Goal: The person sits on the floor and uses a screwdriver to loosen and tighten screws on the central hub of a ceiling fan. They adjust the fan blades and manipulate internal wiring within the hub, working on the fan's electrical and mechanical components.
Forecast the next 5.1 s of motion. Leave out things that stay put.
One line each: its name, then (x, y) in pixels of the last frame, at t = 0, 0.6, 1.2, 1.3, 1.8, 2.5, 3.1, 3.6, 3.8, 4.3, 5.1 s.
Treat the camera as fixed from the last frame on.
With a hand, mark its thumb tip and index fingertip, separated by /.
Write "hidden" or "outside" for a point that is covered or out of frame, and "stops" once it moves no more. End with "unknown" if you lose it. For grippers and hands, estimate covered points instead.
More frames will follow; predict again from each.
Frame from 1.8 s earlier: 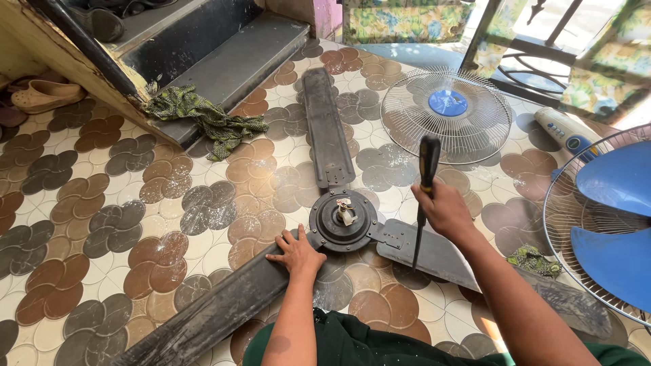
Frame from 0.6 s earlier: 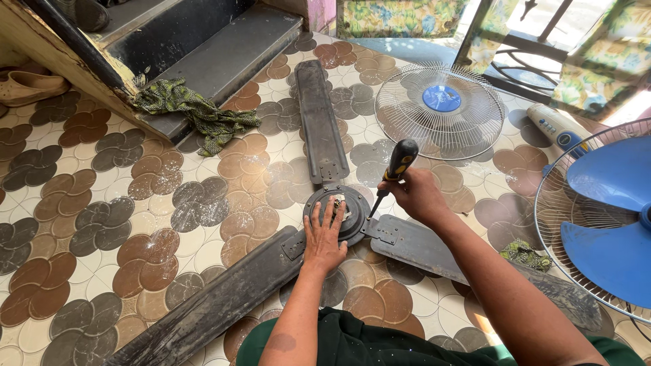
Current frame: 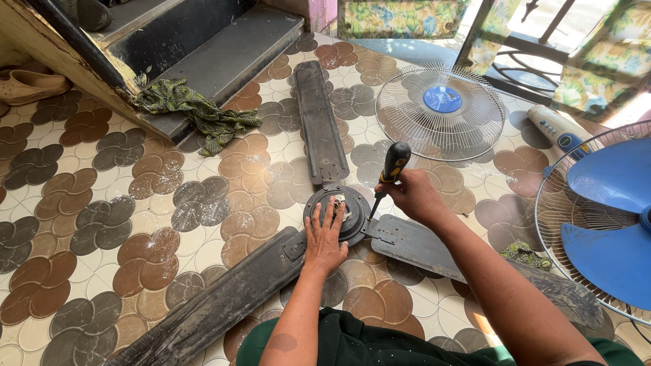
black and yellow screwdriver: (386, 183) (384, 183) (377, 179) (378, 171) (381, 166) (389, 160) (382, 159) (381, 174) (388, 176) (393, 165) (397, 182)
left hand: (345, 245)/(342, 204) (345, 245)/(343, 204) (372, 184)/(361, 162) (389, 161)/(383, 143) (390, 105)/(394, 139) (421, 126)/(413, 123) (411, 119)/(405, 134) (404, 117)/(409, 137) (417, 125)/(423, 143) (426, 132)/(418, 141) (432, 142)/(428, 157)
right hand: (378, 188)/(383, 184) (376, 189)/(380, 184) (375, 188)/(376, 184) (375, 187)/(378, 183) (382, 185)/(378, 176) (368, 199)/(370, 190) (369, 204)/(369, 200) (371, 206)/(374, 204) (368, 204)/(370, 197) (367, 202)/(369, 192) (375, 209)/(377, 200)

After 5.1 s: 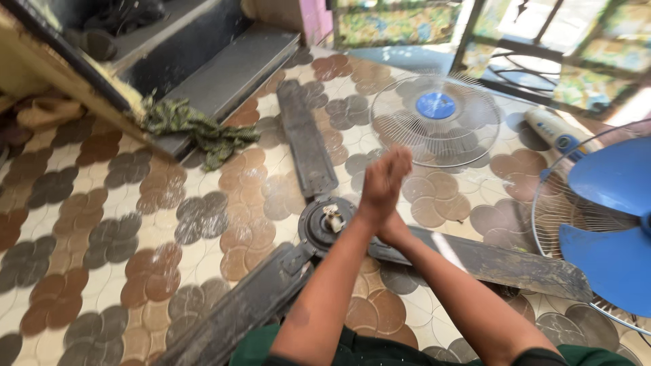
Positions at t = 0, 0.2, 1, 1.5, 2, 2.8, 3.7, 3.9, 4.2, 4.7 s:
black and yellow screwdriver: (387, 191) (377, 223) (406, 292) (400, 292) (400, 292) (400, 292) (400, 292) (407, 293) (410, 293) (408, 201)
small dark screw: (460, 221) (460, 221) (460, 221) (454, 219) (397, 218) hidden hidden hidden hidden hidden
left hand: (406, 155)/(405, 169) (385, 209)/(379, 201) (361, 280)/(356, 270) (345, 253)/(335, 243) (350, 262)/(347, 246) (352, 266)/(347, 245) (353, 267)/(347, 243) (351, 265)/(347, 243) (347, 252)/(343, 241) (361, 254)/(355, 232)
right hand: (367, 218)/(369, 209) (384, 247)/(385, 238) (430, 250)/(437, 253) (451, 232)/(459, 218) (403, 228)/(401, 222) (354, 244)/(349, 233) (356, 238)/(360, 235) (371, 274)/(366, 255) (392, 302)/(384, 284) (387, 208)/(400, 194)

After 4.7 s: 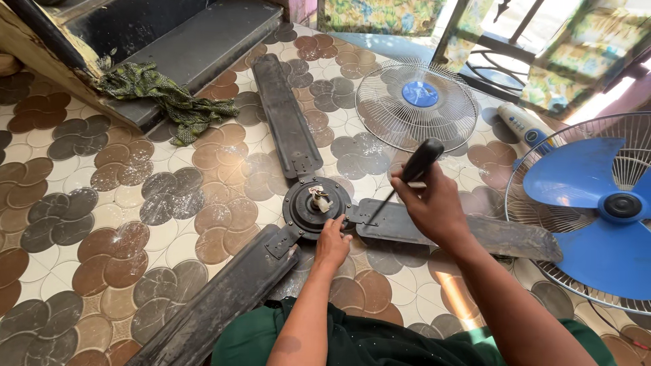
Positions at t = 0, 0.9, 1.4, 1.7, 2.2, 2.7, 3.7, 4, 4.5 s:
black and yellow screwdriver: (403, 181) (380, 181) (377, 187) (384, 175) (380, 171) (379, 170) (358, 173) (353, 180) (358, 180)
left hand: (351, 236)/(344, 214) (352, 239)/(344, 217) (349, 214)/(348, 199) (421, 176)/(400, 143) (405, 167)/(409, 145) (399, 161)/(403, 136) (390, 157)/(383, 147) (386, 170)/(382, 166) (394, 174)/(383, 171)
right hand: (394, 183)/(405, 170) (373, 178)/(382, 165) (369, 179)/(385, 175) (372, 181)/(381, 167) (384, 179)/(385, 154) (375, 179)/(379, 165) (354, 187)/(360, 179) (357, 194)/(360, 186) (357, 196)/(361, 187)

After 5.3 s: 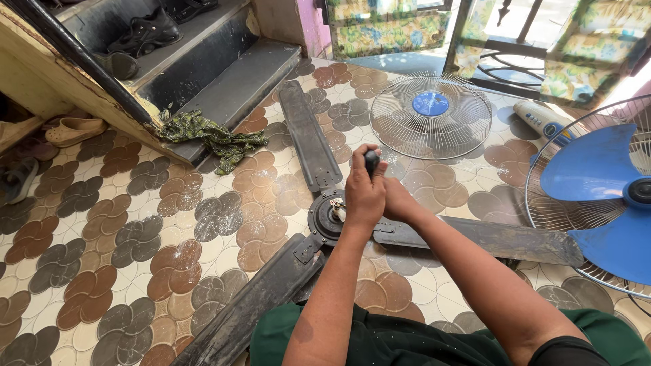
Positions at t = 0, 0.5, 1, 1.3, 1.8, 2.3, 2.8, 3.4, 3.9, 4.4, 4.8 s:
left hand: (386, 159)/(374, 148) (384, 152)/(366, 142) (388, 155)/(366, 144) (401, 164)/(381, 146) (396, 170)/(394, 149) (384, 160)/(372, 141) (378, 154)/(368, 136) (383, 148)/(370, 130) (384, 151)/(371, 134) (385, 151)/(370, 135) (358, 145)/(372, 154)

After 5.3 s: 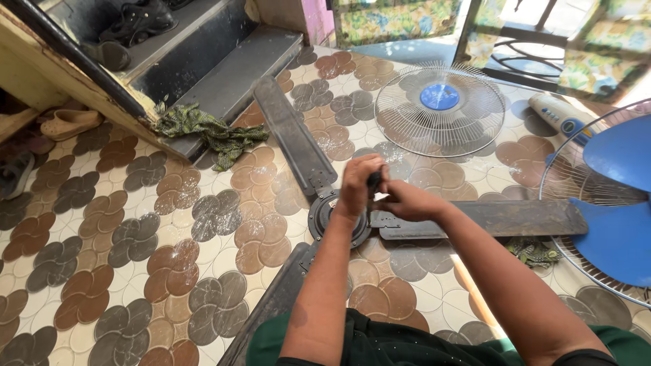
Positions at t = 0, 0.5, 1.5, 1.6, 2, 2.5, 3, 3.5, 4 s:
black and yellow screwdriver: (371, 193) (360, 183) (358, 173) (362, 176) (370, 174) (370, 172) (365, 182) (357, 179) (351, 179)
left hand: (376, 159)/(384, 176) (357, 164)/(358, 153) (351, 135)/(361, 142) (362, 137)/(374, 147) (360, 134)/(372, 138) (364, 132)/(377, 137) (360, 131)/(373, 140) (336, 135)/(355, 143) (311, 117)/(334, 129)
right hand: (375, 205)/(375, 199) (361, 195)/(364, 185) (356, 196)/(359, 182) (362, 197)/(361, 182) (363, 191)/(370, 183) (364, 192)/(371, 183) (362, 196)/(365, 183) (356, 194)/(360, 180) (360, 203)/(359, 191)

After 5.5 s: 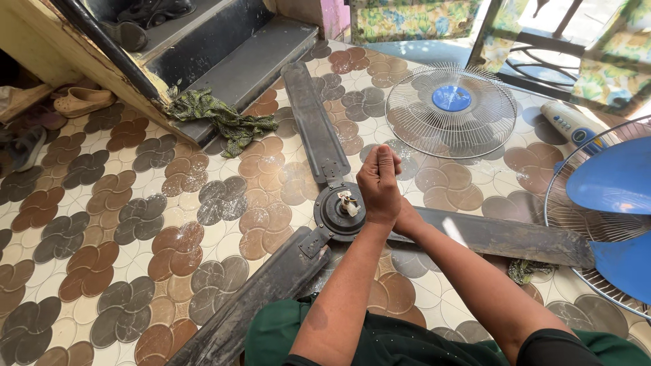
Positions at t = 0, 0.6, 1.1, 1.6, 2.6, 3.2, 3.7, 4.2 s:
black and yellow screwdriver: (384, 185) (364, 185) (386, 178) (394, 180) (364, 172) (369, 170) (383, 173) (378, 174)
left hand: (383, 147)/(396, 164) (355, 139)/(366, 157) (393, 135)/(401, 151) (402, 142)/(409, 150) (352, 128)/(360, 129) (363, 119)/(375, 125) (368, 134)/(388, 147) (363, 135)/(379, 150)
right hand: (373, 214)/(377, 201) (367, 198)/(367, 186) (376, 206)/(378, 197) (374, 201)/(382, 193) (361, 188)/(368, 179) (373, 184)/(369, 165) (368, 184)/(377, 174) (372, 185)/(375, 176)

